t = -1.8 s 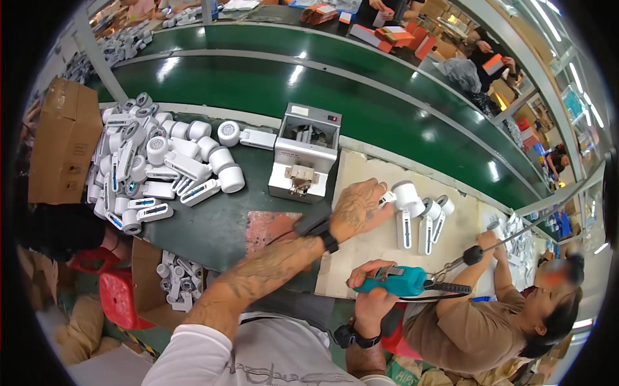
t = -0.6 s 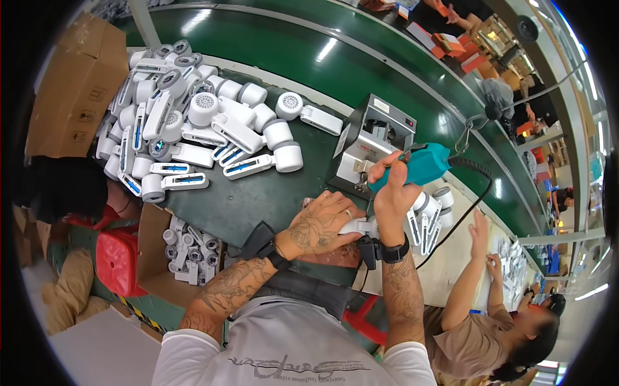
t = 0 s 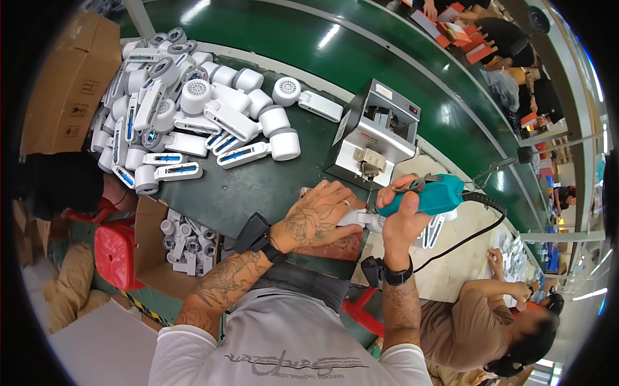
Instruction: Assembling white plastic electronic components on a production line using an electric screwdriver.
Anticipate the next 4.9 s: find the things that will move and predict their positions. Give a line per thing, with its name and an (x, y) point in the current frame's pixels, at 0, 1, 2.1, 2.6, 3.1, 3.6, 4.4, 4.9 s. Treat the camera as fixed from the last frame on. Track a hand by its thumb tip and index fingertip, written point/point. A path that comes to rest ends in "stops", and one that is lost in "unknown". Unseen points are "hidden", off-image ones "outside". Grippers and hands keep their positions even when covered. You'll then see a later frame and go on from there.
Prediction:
teal electric screwdriver: (426, 197) (420, 161) (427, 219) (433, 246) (433, 287) (428, 281) (443, 254) (428, 234)
white handheld fan: (360, 219) (360, 217) (360, 218) (356, 232) (313, 134) stops
white handheld fan: (412, 195) (412, 195) (412, 195) (412, 195) (412, 195) (408, 197) (363, 230) (354, 229)
left hand: (357, 230)/(356, 205) (353, 225)/(352, 205) (353, 220)/(360, 206) (344, 240)/(352, 223) (366, 210)/(368, 187) (406, 226)/(410, 206) (353, 238)/(360, 221) (352, 236)/(358, 216)
right hand: (410, 195)/(398, 182) (402, 155)/(396, 146) (414, 219)/(400, 208) (425, 248)/(408, 230) (422, 299)/(414, 265) (404, 273)/(411, 258) (442, 263)/(423, 229) (424, 244)/(403, 208)

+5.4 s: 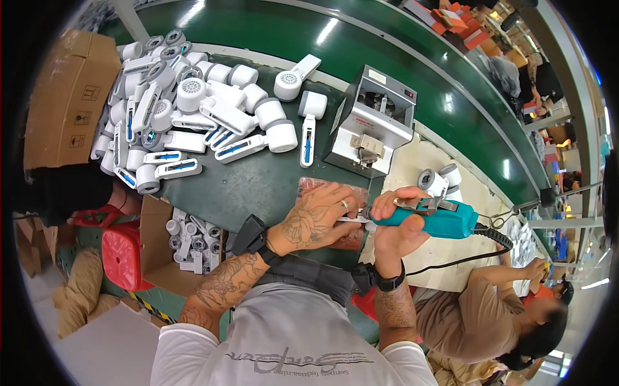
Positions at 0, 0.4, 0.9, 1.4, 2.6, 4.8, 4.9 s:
teal electric screwdriver: (430, 217) (430, 221) (435, 160) (416, 141) (423, 181) (449, 268) (445, 272)
white handheld fan: (357, 219) (356, 216) (364, 214) (359, 209) (362, 212) (346, 199) (305, 152)
left hand: (351, 226)/(354, 209) (353, 225)/(358, 208) (355, 218)/(359, 201) (354, 219)/(359, 196) (356, 218)/(357, 194) (331, 214)/(332, 195) (298, 177)/(294, 155)
right hand: (421, 226)/(402, 192) (419, 229)/(400, 193) (423, 161)/(406, 138) (397, 140)/(387, 134) (413, 177)/(400, 170) (451, 281)/(425, 244) (446, 286)/(422, 251)

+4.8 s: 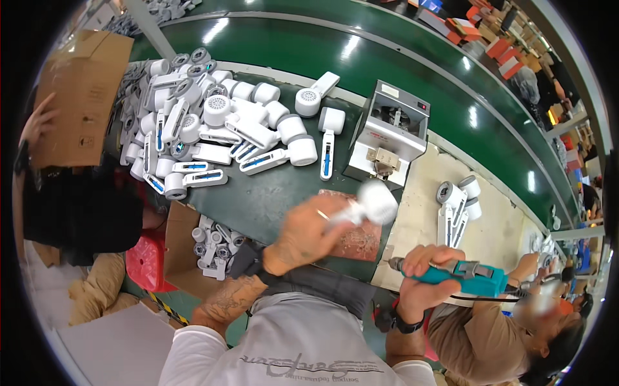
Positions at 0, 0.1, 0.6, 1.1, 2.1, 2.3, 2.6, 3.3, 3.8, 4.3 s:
teal electric screwdriver: (458, 276) (454, 281) (442, 289) (446, 297) (443, 231) (441, 228) (440, 230) (450, 190) (420, 158) (438, 179)
white handheld fan: (361, 209) (321, 164) (318, 146) stops
white handheld fan: (446, 209) (446, 209) (446, 209) (442, 204) (378, 237) (377, 235) (377, 237) (379, 227) (371, 217) (377, 218)
left hand: (345, 223)/(346, 205) (314, 187)/(310, 167) (433, 225)/(429, 205) (447, 216)/(435, 198) (372, 240)/(374, 222) (373, 239)/(369, 225) (372, 241)/(368, 227) (373, 230)/(374, 210) (371, 225)/(373, 203) (374, 227)/(374, 203)
right hand: (459, 289)/(436, 252) (454, 295)/(432, 259) (422, 299)/(419, 266) (425, 307)/(423, 275) (439, 241)/(420, 204) (436, 238)/(418, 202) (432, 238)/(415, 203) (442, 195)/(426, 163) (397, 158)/(397, 142) (422, 175)/(411, 160)

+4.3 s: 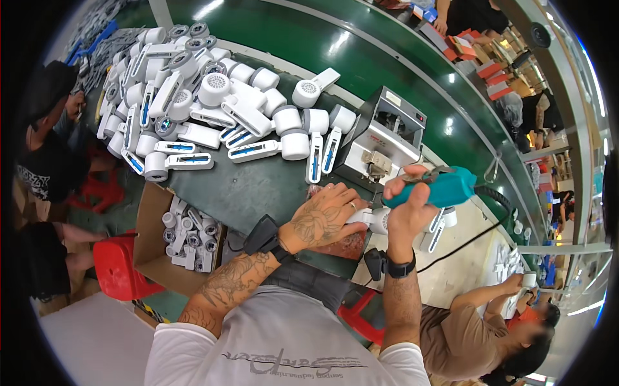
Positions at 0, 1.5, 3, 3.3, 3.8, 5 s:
teal electric screwdriver: (433, 189) (422, 164) (425, 223) (440, 265) (424, 272) (429, 284)
white handheld fan: (366, 219) (364, 219) (361, 218) (355, 221) (293, 96) (293, 96)
left hand: (361, 227)/(363, 204) (360, 225)/(364, 206) (355, 220)/(360, 204) (336, 236)/(341, 220) (302, 152)/(293, 118) (430, 207)/(425, 193)
right hand: (422, 184)/(408, 168) (408, 159)/(400, 149) (411, 219)/(400, 209) (443, 273)/(421, 246) (420, 284)/(406, 253) (413, 289)/(413, 263)

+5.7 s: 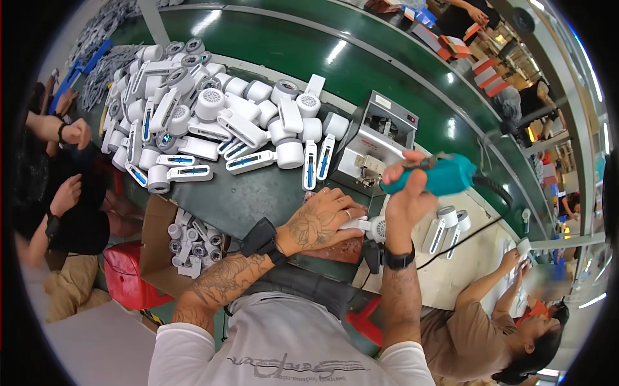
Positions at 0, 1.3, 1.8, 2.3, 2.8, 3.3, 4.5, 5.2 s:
teal electric screwdriver: (433, 176) (420, 202) (421, 187) (414, 162) (427, 219) (419, 220) (422, 277) (418, 278)
white handheld fan: (365, 227) (362, 225) (364, 224) (359, 224) (364, 221) (362, 223) (214, 189) (138, 137)
left hand: (359, 232)/(362, 212) (357, 232)/(360, 212) (357, 231)/(359, 212) (355, 227)/(362, 211) (353, 226)/(360, 210) (355, 227)/(362, 211) (223, 213)/(209, 195) (151, 157)/(136, 144)
right hand: (422, 176)/(409, 155) (408, 201)/(396, 195) (408, 185)/(396, 176) (398, 158)/(389, 152) (420, 226)/(404, 201) (406, 224)/(395, 212) (420, 288)/(405, 257) (412, 291)/(400, 257)

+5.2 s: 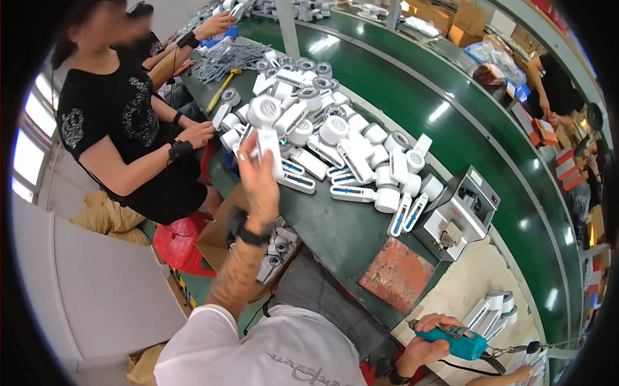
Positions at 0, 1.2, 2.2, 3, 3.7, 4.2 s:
teal electric screwdriver: (453, 339) (457, 359) (491, 235) (483, 272) (481, 266) (488, 240)
white handheld fan: (485, 308) (492, 304) (425, 276) stops
left hand: (268, 152)/(256, 135) (478, 305)/(478, 293) (417, 286)/(428, 271) stops
right hand: (444, 347)/(445, 318) (445, 353)/(451, 338) (482, 227)/(477, 220) (476, 269)/(467, 257) (475, 262)/(465, 257) (476, 229)/(472, 224)

